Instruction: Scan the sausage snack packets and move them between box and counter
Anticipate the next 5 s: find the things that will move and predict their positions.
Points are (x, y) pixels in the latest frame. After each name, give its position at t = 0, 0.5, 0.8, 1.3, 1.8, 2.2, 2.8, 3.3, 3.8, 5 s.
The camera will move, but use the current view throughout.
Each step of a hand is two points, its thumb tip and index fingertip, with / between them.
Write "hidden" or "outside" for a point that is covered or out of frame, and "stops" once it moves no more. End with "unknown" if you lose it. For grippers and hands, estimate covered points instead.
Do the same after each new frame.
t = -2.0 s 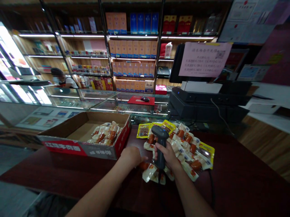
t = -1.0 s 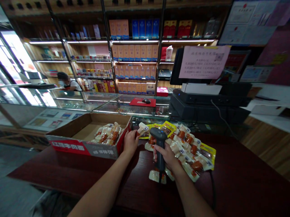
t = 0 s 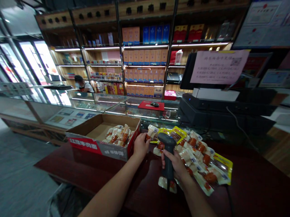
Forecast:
black handheld barcode scanner: (168, 154) (154, 143) (143, 143) (157, 146) (179, 150) (178, 153) (177, 153) (171, 151) (149, 143) (185, 149)
white sausage snack packet: (149, 136) (119, 122) (115, 128) (104, 137) (104, 137) (104, 137) (104, 137) (104, 137) hidden hidden
white sausage snack packet: (160, 147) hidden hidden hidden (162, 142) (153, 134) (154, 134) (153, 131) (125, 123) hidden
left hand: (149, 139)/(148, 134) (126, 123)/(123, 123) (120, 129)/(117, 130) (147, 132)/(147, 132) (162, 148)/(157, 144) (150, 138)/(152, 133) (151, 138)/(153, 134) (153, 136)/(152, 131) (127, 125)/(125, 125) (172, 132)/(166, 128)
right hand: (163, 149)/(162, 148) (148, 138)/(148, 136) (137, 140)/(137, 138) (151, 144)/(152, 144) (173, 147)/(174, 146) (172, 151)/(172, 147) (171, 151)/(170, 149) (165, 148)/(164, 146) (143, 139)/(143, 136) (181, 144)/(181, 142)

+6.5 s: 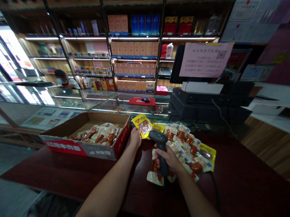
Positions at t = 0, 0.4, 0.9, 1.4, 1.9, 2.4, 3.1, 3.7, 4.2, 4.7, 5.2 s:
black handheld barcode scanner: (161, 151) (160, 149) (144, 138) (143, 139) (164, 142) (163, 143) (156, 150) (156, 149) (150, 140) (148, 140) (161, 142)
yellow snack packet: (143, 125) (143, 123) (116, 114) (117, 119) (119, 124) (119, 124) (119, 124) (119, 124) hidden hidden hidden
yellow snack packet: (158, 128) (158, 128) (158, 128) (158, 128) (158, 128) (150, 127) (140, 125) (140, 124) (117, 114) (104, 126) (108, 125)
left hand: (143, 126)/(141, 126) (142, 125)/(140, 125) (120, 114)/(116, 113) (126, 115)/(123, 112) (150, 132)/(148, 131) unknown
right hand: (156, 149)/(156, 146) (155, 146)/(155, 143) (138, 134)/(138, 133) (137, 137)/(139, 139) (160, 138)/(160, 139) (158, 140)/(159, 139) (150, 148)/(151, 146) (151, 146)/(150, 143) (144, 139)/(146, 143) (142, 138)/(145, 142) (156, 141)/(157, 144)

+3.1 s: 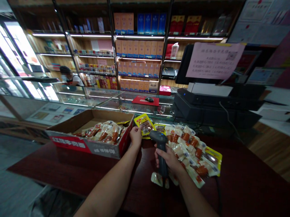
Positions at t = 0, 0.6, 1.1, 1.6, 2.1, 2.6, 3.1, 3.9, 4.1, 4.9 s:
black handheld barcode scanner: (161, 151) (161, 150) (155, 141) (154, 140) (167, 143) (164, 147) (160, 152) (159, 149) (149, 142) (149, 140)
yellow snack packet: (145, 125) (144, 124) (122, 112) (108, 124) (112, 123) (112, 123) (112, 123) (112, 123) (112, 123) hidden
yellow snack packet: (144, 132) (144, 132) (144, 132) (144, 132) (144, 132) (143, 131) (147, 124) (144, 121) (129, 114) (121, 122)
left hand: (141, 126)/(140, 130) (141, 126)/(140, 130) (124, 115)/(122, 114) (128, 116)/(127, 114) (147, 130)/(142, 132) (144, 132)/(142, 131) (142, 127)/(143, 126) (139, 123)/(140, 123) (128, 118)/(127, 114) unknown
right hand: (156, 148)/(156, 146) (156, 147)/(155, 144) (149, 139)/(151, 143) (148, 139)/(150, 143) (161, 142)/(163, 145) (159, 147)/(158, 142) (155, 150)/(155, 145) (153, 148)/(152, 143) (144, 141)/(143, 138) (143, 139)/(143, 135)

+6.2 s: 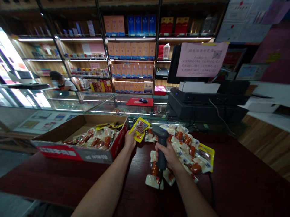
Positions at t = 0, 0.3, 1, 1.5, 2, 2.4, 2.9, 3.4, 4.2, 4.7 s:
black handheld barcode scanner: (162, 146) (161, 146) (160, 146) (151, 142) (133, 139) (139, 141) (163, 142) (162, 142) (157, 146) (157, 146)
yellow snack packet: (140, 129) (140, 129) (140, 129) (129, 120) (113, 125) stops
white sausage snack packet: (152, 136) (152, 136) (152, 136) (152, 136) (152, 136) (152, 136) (150, 133) (146, 132) (135, 126) (136, 126)
left hand: (136, 129)/(134, 131) (137, 130)/(134, 131) (136, 129)/(134, 130) (124, 122)/(123, 118) (105, 117)/(99, 116) (125, 119)/(123, 114) (151, 131)/(145, 132) (149, 131)/(146, 130) (136, 128)/(136, 129) (136, 127)/(136, 129)
right hand: (156, 143)/(158, 144) (155, 143)/(157, 142) (154, 144)/(156, 141) (145, 140)/(146, 138) (125, 138)/(128, 134) (132, 140)/(136, 140) (157, 139)/(159, 139) (157, 139)/(158, 138) (151, 143)/(153, 141) (151, 144)/(153, 142)

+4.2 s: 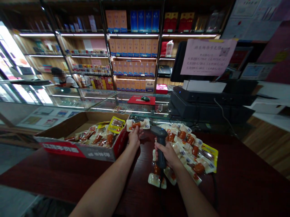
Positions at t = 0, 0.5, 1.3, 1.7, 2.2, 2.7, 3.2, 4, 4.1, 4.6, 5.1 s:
black handheld barcode scanner: (160, 145) (160, 145) (147, 137) (143, 139) (167, 141) (173, 142) (171, 142) (170, 142) (170, 142) (161, 148) (162, 147)
white sausage snack packet: (138, 125) (138, 125) (115, 118) (110, 125) stops
white sausage snack packet: (157, 169) (157, 169) (157, 169) (157, 169) (157, 169) (160, 176) (146, 146) (138, 149) stops
white sausage snack packet: hidden hidden hidden hidden hidden hidden (152, 135) (141, 139) (141, 136) (140, 130) (140, 129)
left hand: (138, 126)/(138, 127) (138, 126)/(138, 128) (118, 120)/(118, 118) (115, 119)/(118, 117) (158, 137)/(159, 138) (171, 168)/(174, 154) (153, 142)/(156, 131) (152, 147)/(150, 138) (149, 142)/(149, 135) (141, 133)/(140, 130) (141, 133)/(140, 129)
right hand: (155, 142)/(156, 140) (154, 143)/(155, 141) (140, 134)/(141, 130) (135, 135)/(137, 131) (161, 138)/(162, 138) (168, 140)/(167, 144) (167, 139)/(166, 138) (166, 138)/(165, 136) (165, 139)/(164, 137) (155, 146)/(156, 143) (156, 144)/(157, 141)

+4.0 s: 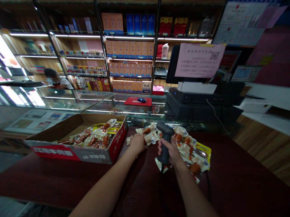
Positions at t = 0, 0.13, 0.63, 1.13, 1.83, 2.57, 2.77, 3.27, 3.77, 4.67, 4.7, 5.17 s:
black handheld barcode scanner: (165, 142) (165, 142) (156, 148) (157, 147) (142, 138) (153, 142) (157, 143) (156, 147) (156, 147) (150, 142) (149, 141) (147, 140)
white sausage snack packet: (134, 150) (132, 151) (132, 151) (132, 151) (132, 151) (131, 150) (131, 150) (134, 130) (134, 131) (122, 121) (120, 120) (113, 123)
white sausage snack packet: (137, 140) (137, 137) (136, 131) (136, 130) (113, 118) (109, 127) (109, 127) (109, 127) (109, 127) hidden hidden hidden
left hand: (148, 148)/(146, 139) (145, 143)/(145, 136) (138, 134)/(137, 131) (137, 134)/(136, 130) (117, 121)/(111, 119) unknown
right hand: (161, 138)/(160, 136) (160, 139)/(159, 137) (151, 146)/(152, 143) (151, 144)/(152, 142) (134, 133)/(136, 131) (147, 139)/(147, 136) (152, 140)/(152, 137) (150, 143)/(151, 141) (150, 145)/(152, 143) (144, 138)/(145, 137) (143, 137)/(144, 137) (140, 136)/(142, 133)

